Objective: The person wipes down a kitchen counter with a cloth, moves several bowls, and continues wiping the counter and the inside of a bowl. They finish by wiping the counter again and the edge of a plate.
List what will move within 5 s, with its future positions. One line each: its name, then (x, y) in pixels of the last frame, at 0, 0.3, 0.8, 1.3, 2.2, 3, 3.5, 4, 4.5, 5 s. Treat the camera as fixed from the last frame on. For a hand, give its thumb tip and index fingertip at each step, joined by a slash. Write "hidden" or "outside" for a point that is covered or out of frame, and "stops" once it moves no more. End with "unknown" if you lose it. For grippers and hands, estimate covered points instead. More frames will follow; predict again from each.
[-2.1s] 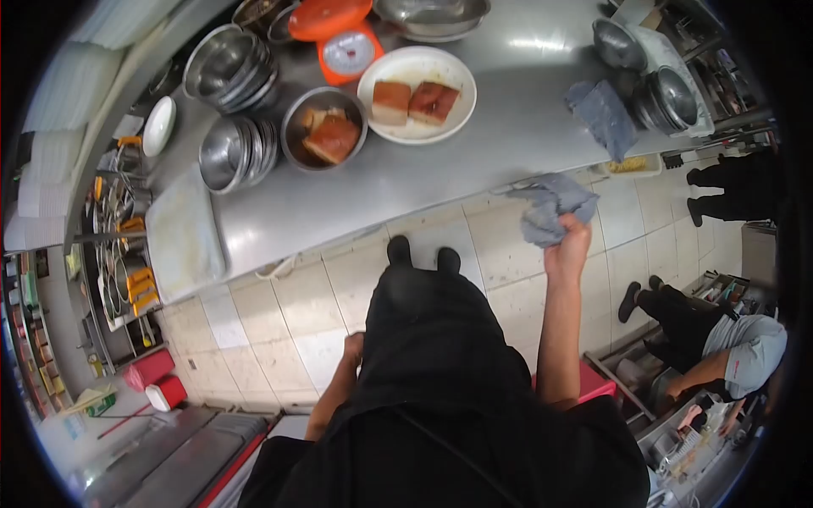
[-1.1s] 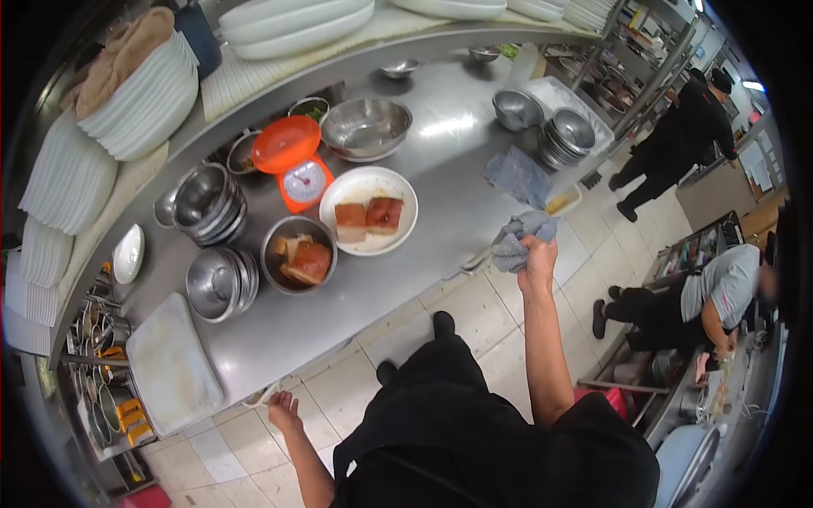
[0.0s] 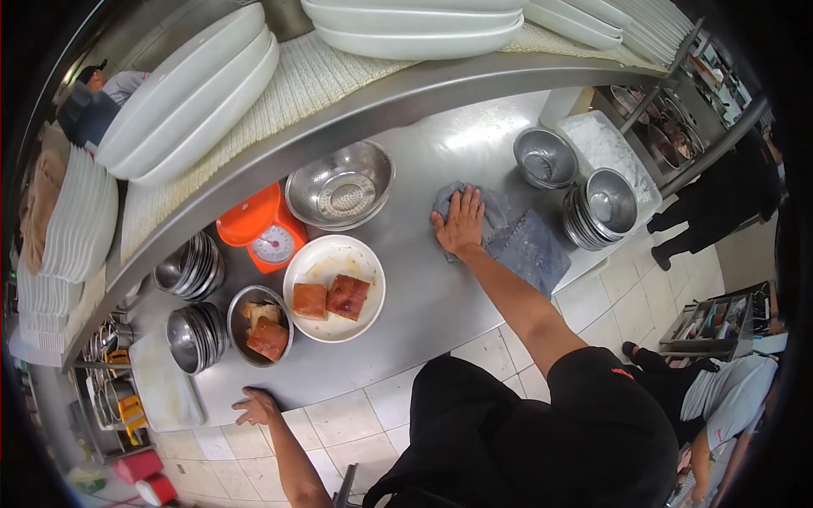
light gray-blue cloth: (467, 207) (467, 212) (459, 216) (459, 216) (459, 216) (481, 143) (467, 177) (449, 217) (429, 261) (472, 310)
small steel bowl: (406, 94) (406, 94) (399, 89) (420, 103) (604, 207) stops
right hand: (437, 213)/(459, 191) (435, 214)/(456, 192) (410, 126)/(411, 99) (415, 126)/(409, 115) (547, 227)/(567, 188) (457, 132)/(467, 142) unknown

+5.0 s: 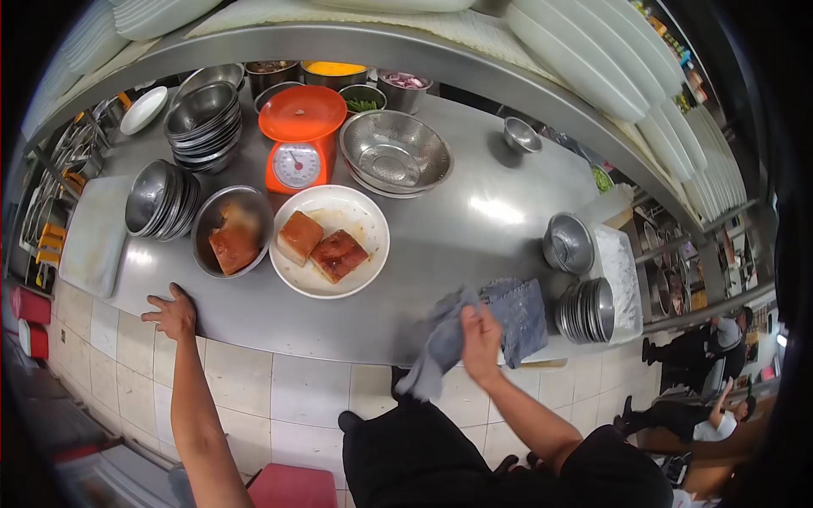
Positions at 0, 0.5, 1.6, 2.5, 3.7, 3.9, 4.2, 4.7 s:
light gray-blue cloth: (442, 340) (461, 281) hidden (440, 263) (487, 382) (492, 385) (508, 387) (520, 380)
small steel bowl: (521, 135) (518, 135) (443, 267) (298, 360) (461, 269) (534, 266) (605, 281) (601, 309)
left hand: (171, 285)/(146, 299) (168, 287)/(145, 299) (156, 306)/(157, 301) (272, 403)/(275, 410) (454, 293)/(454, 294) (535, 278)/(534, 278) (612, 283)/(610, 284) (510, 308)/(496, 290)
right hand: (460, 312)/(453, 318) (501, 154)/(516, 134) (466, 328)/(451, 321) (447, 287)/(455, 264) (537, 370)/(526, 365) (546, 375)/(536, 366) (557, 377)/(549, 369) (567, 370)/(555, 359)

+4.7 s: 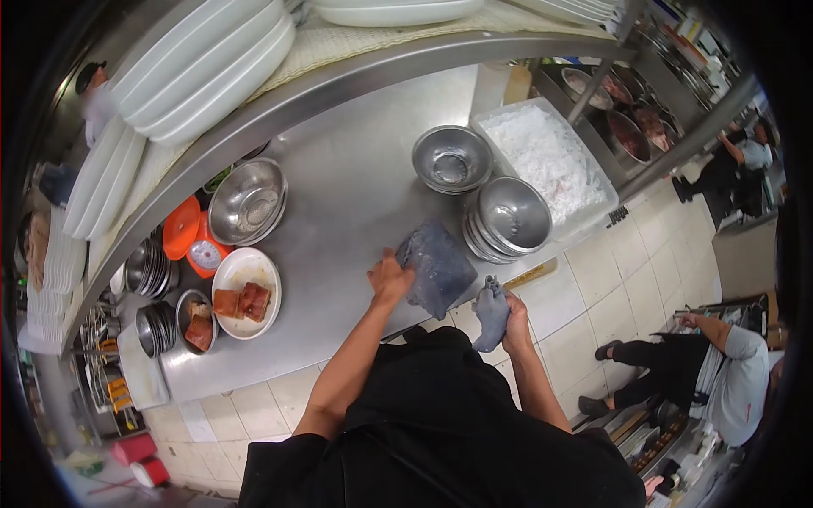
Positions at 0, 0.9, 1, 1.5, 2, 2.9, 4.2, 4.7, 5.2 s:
light gray-blue cloth: (490, 314) (265, 378) (248, 396) (324, 352) (402, 266) (316, 272) (435, 274) stops
darker blue-gray cloth: (434, 267) (234, 448) (233, 463) (235, 477) (249, 454) (249, 475) (300, 339) (306, 330) (302, 318)
left hand: (407, 264)/(387, 254) (233, 452)/(229, 457) (228, 463)/(225, 467) (223, 490)/(223, 481) (238, 467)/(239, 461) (247, 482)/(243, 478) (326, 452)/(334, 445) (296, 431)/(297, 427) (188, 396)/(186, 399)
right hand: (504, 300)/(488, 292) (237, 381)/(225, 380) (225, 407)/(212, 403) (300, 361)/(298, 342) (378, 282)/(379, 253) (302, 296)/(291, 281) (313, 335)/(312, 320) (315, 329)/(321, 315) (310, 325)/(300, 305)

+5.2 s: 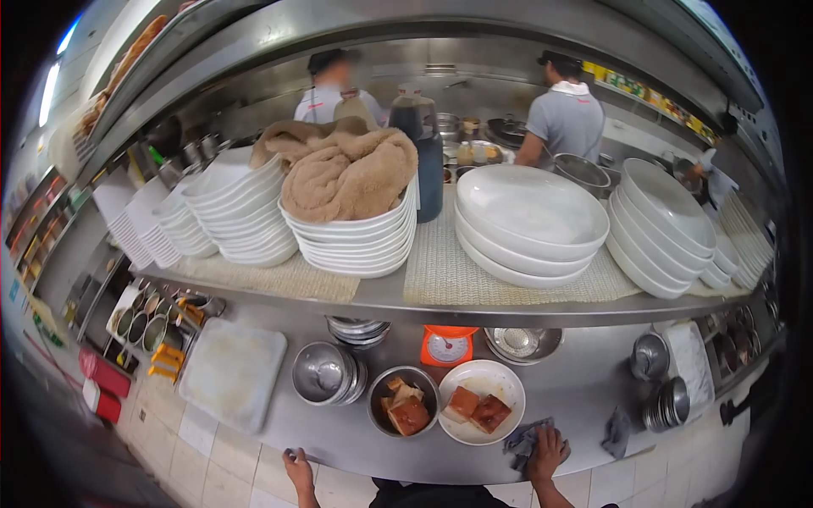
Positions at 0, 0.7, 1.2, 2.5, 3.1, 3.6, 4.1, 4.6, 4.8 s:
left hand: (300, 451)/(286, 449) (263, 424)/(245, 435) (275, 430)/(256, 432) (290, 444)/(287, 432) (291, 444)/(287, 430) (288, 435)/(276, 428) (270, 423)/(254, 437) (276, 431)/(266, 430) (282, 439)/(275, 432)

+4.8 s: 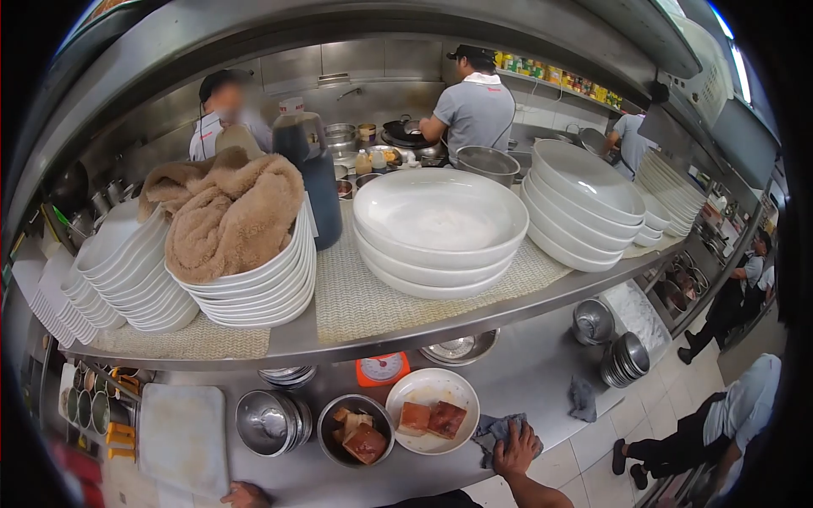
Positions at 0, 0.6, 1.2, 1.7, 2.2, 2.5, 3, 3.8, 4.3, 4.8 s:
left hand: (254, 494)/(245, 489) (246, 493)/(235, 488) (238, 487)/(229, 489) (232, 487)/(229, 496) (248, 476)/(237, 480) (251, 476)/(239, 476) (249, 486)/(238, 486) (237, 483)/(224, 492) stops

